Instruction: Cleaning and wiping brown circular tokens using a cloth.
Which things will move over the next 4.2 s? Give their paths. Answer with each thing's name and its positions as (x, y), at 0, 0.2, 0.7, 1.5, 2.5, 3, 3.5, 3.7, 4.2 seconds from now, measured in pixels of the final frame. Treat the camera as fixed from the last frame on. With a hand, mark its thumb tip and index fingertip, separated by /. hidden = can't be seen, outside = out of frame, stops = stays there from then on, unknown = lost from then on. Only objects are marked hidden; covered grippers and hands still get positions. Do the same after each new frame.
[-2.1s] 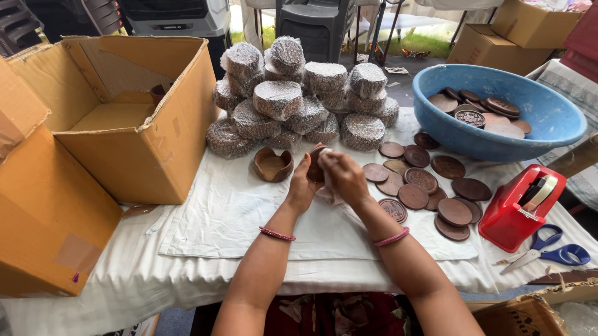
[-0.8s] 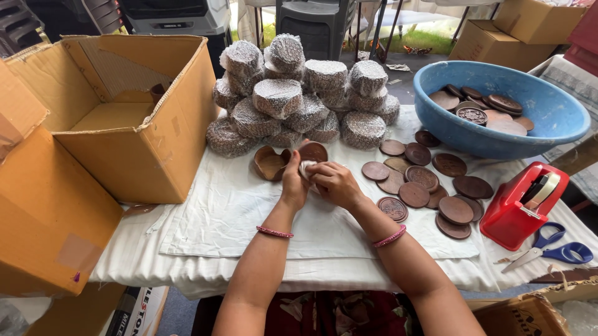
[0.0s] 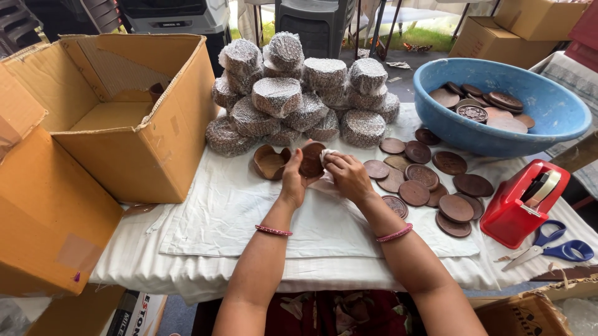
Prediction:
white wiping cloth: (326, 161) (313, 159) (319, 157) (318, 170) (320, 169) (318, 153) (309, 171) (315, 158) (317, 157)
left hand: (296, 149)/(310, 141) (301, 150)/(318, 143) (305, 153)/(322, 146) (290, 152)/(304, 144) (288, 151)/(306, 148) (299, 151)/(318, 153) (284, 150)/(297, 139) (298, 152)/(313, 151) (302, 152)/(319, 153)
right hand: (328, 171)/(323, 164) (317, 178)/(314, 169) (319, 178)/(317, 169) (321, 180)/(319, 176) (322, 179)/(320, 174) (319, 175)/(315, 166) (311, 186)/(307, 179) (316, 172)/(316, 166) (316, 178)/(317, 172)

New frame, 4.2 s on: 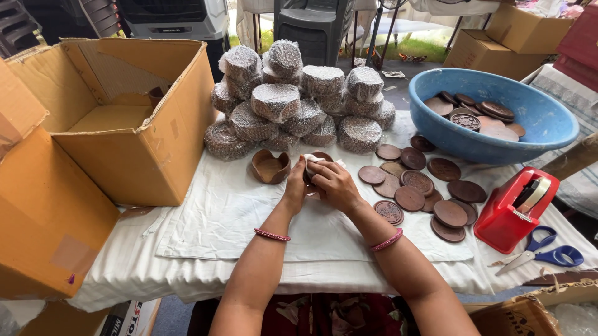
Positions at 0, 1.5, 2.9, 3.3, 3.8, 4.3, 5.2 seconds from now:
white wiping cloth: (315, 161) (314, 163) (329, 180) (316, 166) (324, 158) (313, 162) (313, 165)
left hand: (299, 156)/(316, 158) (298, 156)/(314, 158) (307, 157)/(313, 149) (297, 155)/(301, 145) (296, 152)/(314, 142) (279, 152)/(305, 143) (291, 154)/(303, 143)
right hand: (314, 182)/(315, 176) (313, 181)/(311, 176) (328, 161)/(333, 148) (312, 181)/(312, 155) (316, 174)/(327, 142) (299, 196)/(298, 159) (318, 173)/(310, 161)

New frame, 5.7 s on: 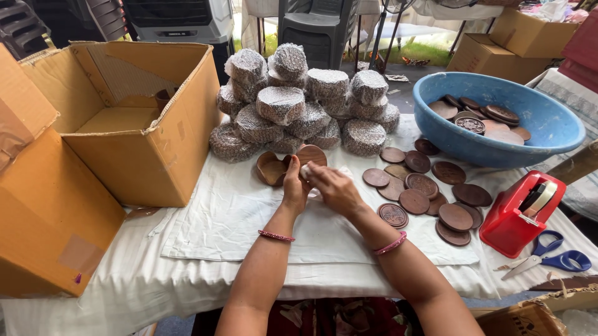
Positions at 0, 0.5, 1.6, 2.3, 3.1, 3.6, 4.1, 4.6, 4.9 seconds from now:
white wiping cloth: (308, 172) (308, 175) (318, 155) (313, 172) (320, 163) (324, 157) (329, 170) (325, 169) (325, 158)
brown carved round token: (311, 161) (313, 162) (312, 169) (305, 160) (311, 169) (315, 168) (319, 169) (323, 171) (319, 177)
left hand: (292, 158)/(308, 153) (294, 158)/(313, 158) (290, 156)/(319, 151) (288, 158)/(306, 154) (297, 161)/(309, 151) (299, 160)/(312, 156) (305, 160)/(319, 154) (307, 160)/(324, 158) (306, 159)/(325, 161)
right hand: (317, 179)/(308, 170) (311, 183)/(308, 175) (319, 174)/(317, 155) (317, 186)/(309, 175) (315, 183)/(312, 165) (325, 176)/(320, 163) (329, 177)/(326, 163) (322, 181)/(316, 167) (324, 173)/(320, 157)

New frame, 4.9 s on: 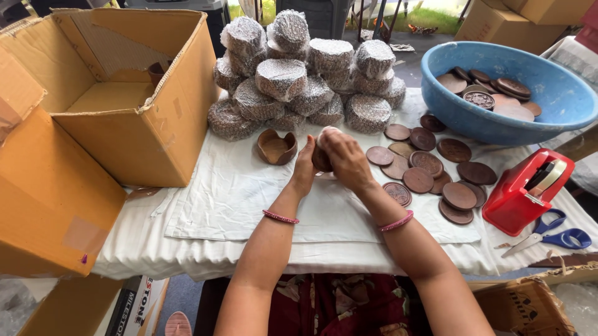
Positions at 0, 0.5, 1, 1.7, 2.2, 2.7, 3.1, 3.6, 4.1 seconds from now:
white wiping cloth: (328, 134) (339, 155) (336, 161) (334, 161) (334, 160) (322, 164) (326, 164) (327, 163) (340, 159)
brown carved round token: (321, 155) (324, 156) (318, 151) (316, 141) (313, 145) (271, 137) (281, 136) (287, 141) (287, 141)
left hand: (308, 136)/(327, 138) (325, 144)/(331, 139) (326, 145)/(323, 139) (323, 144)/(314, 138) (325, 142)/(318, 138) (272, 132)/(263, 129) (286, 141)/(260, 120) (287, 140)/(274, 129) (309, 156)/(287, 140)
right hand: (327, 150)/(323, 134) (337, 140)/(339, 132) (336, 140)/(335, 135) (337, 139)/(333, 141) (333, 138)/(334, 131) (320, 159)/(318, 154) (321, 161)/(320, 156) (322, 162)/(320, 156) (361, 129)/(359, 126)

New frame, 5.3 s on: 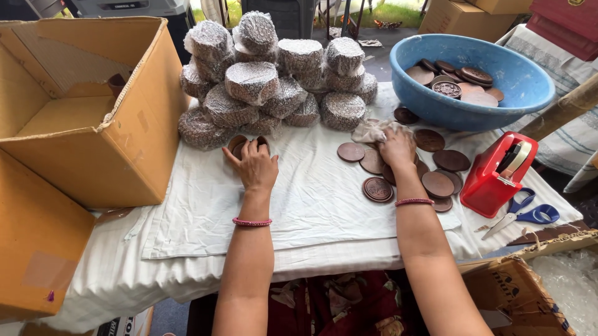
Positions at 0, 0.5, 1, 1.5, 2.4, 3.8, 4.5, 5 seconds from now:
white wiping cloth: (376, 131) (377, 130) (318, 123) (278, 150) (293, 156) (293, 164) (294, 163) (292, 171)
left hand: (275, 159)/(264, 146) (295, 153)/(287, 136) (300, 146)/(299, 141) (260, 137)/(286, 128) (273, 142)/(292, 131) (271, 137)/(285, 126) (281, 141)/(295, 136) (281, 141)/(293, 132)
right hand: (381, 142)/(388, 128) (377, 136)/(390, 116) (329, 130)/(332, 124) (285, 172)/(278, 157) (295, 164)/(295, 161) (301, 164)/(299, 162) (298, 155)/(295, 137) (295, 163)/(291, 152)

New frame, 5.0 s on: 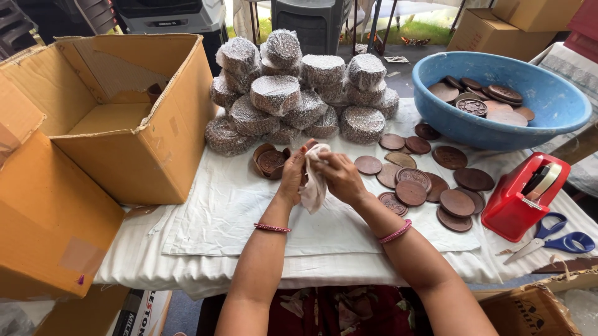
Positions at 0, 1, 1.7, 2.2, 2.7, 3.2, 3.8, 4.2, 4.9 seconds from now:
white wiping cloth: (314, 177) (315, 177) (314, 183) (324, 168) (307, 183) (316, 174) (317, 172) (313, 174) (320, 181)
brown round token: (306, 166) (318, 153) (315, 153) (317, 157) (307, 152) (309, 153) (312, 154) (310, 153) (307, 152)
right hand: (317, 170)/(314, 160) (320, 172)/(309, 163) (324, 172)/(317, 169) (326, 165)/(324, 146) (315, 172)/(309, 166) (320, 164)/(316, 154) (324, 162)/(320, 150) (318, 164)/(314, 154) (320, 171)/(316, 165)

